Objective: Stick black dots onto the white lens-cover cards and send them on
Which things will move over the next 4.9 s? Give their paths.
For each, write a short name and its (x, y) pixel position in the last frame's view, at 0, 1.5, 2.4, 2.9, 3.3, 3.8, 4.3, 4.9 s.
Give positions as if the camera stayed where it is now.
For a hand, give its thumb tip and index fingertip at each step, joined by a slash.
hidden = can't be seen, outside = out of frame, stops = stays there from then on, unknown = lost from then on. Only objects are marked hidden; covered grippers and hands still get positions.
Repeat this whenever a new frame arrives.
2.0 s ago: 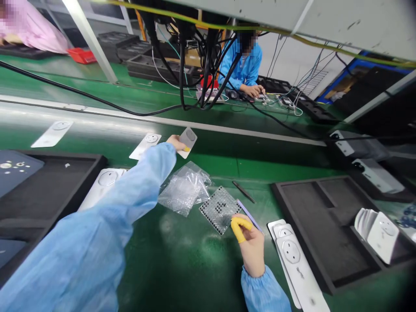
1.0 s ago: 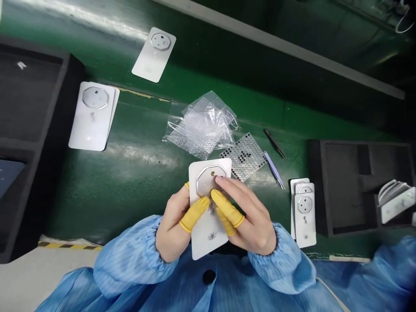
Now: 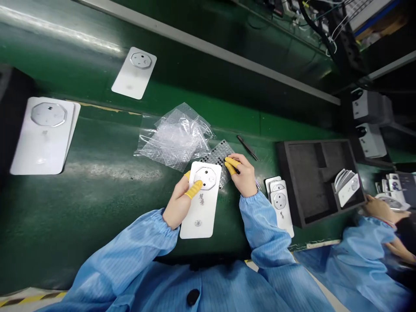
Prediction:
white lens-cover card: (201, 200) (202, 222) (200, 213) (200, 215) (283, 213) stops
white lens-cover card: (134, 73) (134, 73) (134, 73) (134, 73) (134, 73) (165, 76) (172, 128) (181, 199)
clear sheet of black dots: (220, 161) (221, 163) (221, 163) (221, 163) (221, 163) (221, 163) (210, 189) (199, 201)
left hand: (206, 180)/(203, 172) (190, 204)/(200, 193) (187, 194)/(193, 188) (199, 203)/(200, 209) (183, 95)/(164, 74) (168, 81)/(150, 63) unknown
right hand: (228, 163)/(225, 159) (208, 215)/(195, 195) unknown

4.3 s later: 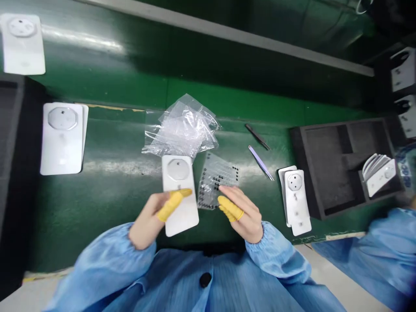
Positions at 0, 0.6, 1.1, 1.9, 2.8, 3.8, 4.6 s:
white lens-cover card: (175, 124) (190, 194) (165, 194) (189, 196) (172, 198) (166, 205) (191, 209)
clear sheet of black dots: (218, 182) (208, 195) (206, 200) (215, 187) (210, 194) (212, 198) hidden
right hand: (226, 207)/(219, 199) (207, 200)/(199, 196) (213, 197)/(208, 193) (200, 210)/(190, 193) (208, 201)/(201, 191) (212, 192)/(208, 190) (200, 210)/(186, 199)

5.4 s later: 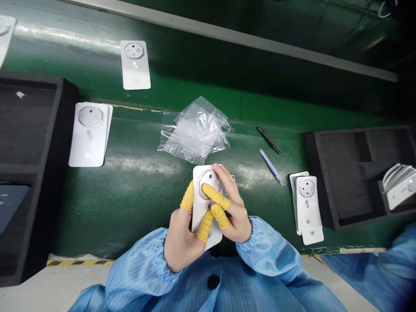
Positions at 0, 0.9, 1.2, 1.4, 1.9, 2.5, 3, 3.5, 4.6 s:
white lens-cover card: (207, 205) (211, 216) (207, 208) (212, 217) (212, 217) (255, 172) (319, 206) (307, 196) (307, 196)
white lens-cover card: (135, 65) (135, 65) (135, 65) (135, 65) (135, 65) (135, 65) (135, 65) hidden (208, 195)
clear sheet of black dots: hidden (236, 182) (236, 182) (236, 182) (236, 182) (236, 182) (236, 182) (236, 182) (222, 199)
left hand: (214, 217)/(202, 180) (211, 202)/(212, 184) (208, 197)/(206, 181) (210, 201)/(211, 183) (212, 196)/(215, 185) (268, 152)/(268, 148) (324, 192)/(312, 157) unknown
right hand: (214, 207)/(204, 188) (222, 205)/(218, 197) (228, 210)/(228, 203) (231, 200)/(236, 183) (226, 204)/(229, 190) (332, 236)/(284, 254) (312, 246)/(288, 261) (226, 199)/(229, 184) (218, 205)/(209, 202)

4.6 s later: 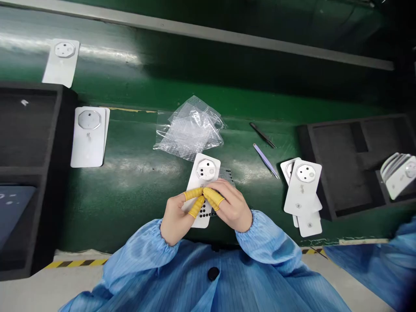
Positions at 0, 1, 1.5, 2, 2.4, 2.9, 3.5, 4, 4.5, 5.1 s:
white lens-cover card: (202, 189) (199, 195) (198, 191) (154, 177) (193, 190) (202, 194) (202, 194) (202, 195) (177, 194) (196, 193)
clear sheet of black dots: (215, 192) (227, 176) (227, 176) (211, 188) (218, 187) (221, 180) (223, 182) (221, 185) (215, 180) (224, 175)
left hand: (203, 201)/(206, 191) (203, 209)/(189, 185) (201, 211)/(187, 178) (167, 189)/(158, 169) (203, 195)/(204, 187) (203, 198)/(212, 190) (205, 194)/(211, 190) (205, 196)/(211, 190) (180, 199)/(149, 170) (198, 203)/(182, 174)
right hand: (211, 198)/(202, 195) (212, 194)/(200, 187) (207, 200)/(200, 188) (217, 195)/(219, 178) (220, 192)/(215, 182) (214, 193)/(206, 187) (212, 191)/(206, 185) (212, 189)/(206, 186) (210, 190)/(206, 185) (199, 204)/(191, 185)

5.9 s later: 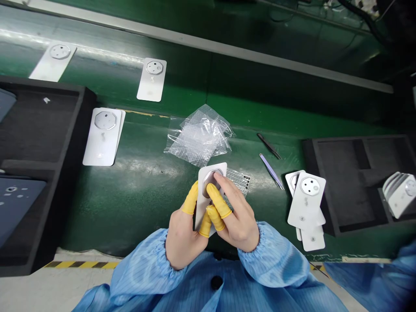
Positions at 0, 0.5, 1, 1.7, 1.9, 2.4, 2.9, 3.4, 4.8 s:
white lens-cover card: (211, 199) (208, 201) (209, 206) (202, 214) (198, 209) (195, 214) (207, 214) (267, 223) hidden
left hand: (209, 212)/(205, 181) (210, 209)/(198, 178) (209, 209)/(197, 178) (198, 187)/(201, 178) (192, 183)/(194, 175) (193, 189)/(190, 180) (208, 189)/(203, 180) (306, 211)/(278, 185) unknown
right hand: (212, 211)/(209, 190) (215, 211)/(209, 185) (216, 202)/(208, 194) (209, 215)/(200, 210) (217, 225)/(208, 222) (255, 190)/(242, 190) (269, 204)/(257, 190) (296, 237)/(291, 202) unknown

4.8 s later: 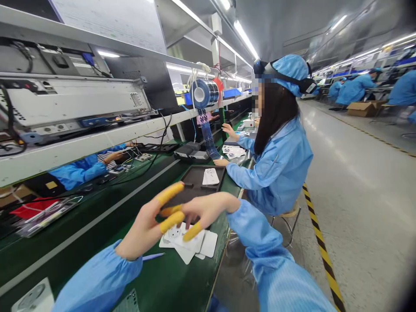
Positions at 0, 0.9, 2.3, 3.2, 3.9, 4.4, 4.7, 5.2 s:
white lens-cover card: (35, 301) (35, 301) hidden (20, 303) (22, 306) (11, 311) outside outside
bunch of yellow finger cots: hidden hidden hidden hidden hidden hidden (174, 206) (153, 234)
left hand: (180, 215)/(182, 191) outside/(137, 311) unknown
right hand: (188, 246)/(177, 233) outside (125, 308)/(127, 309) (183, 167)/(186, 165) (195, 161)/(196, 159) unknown

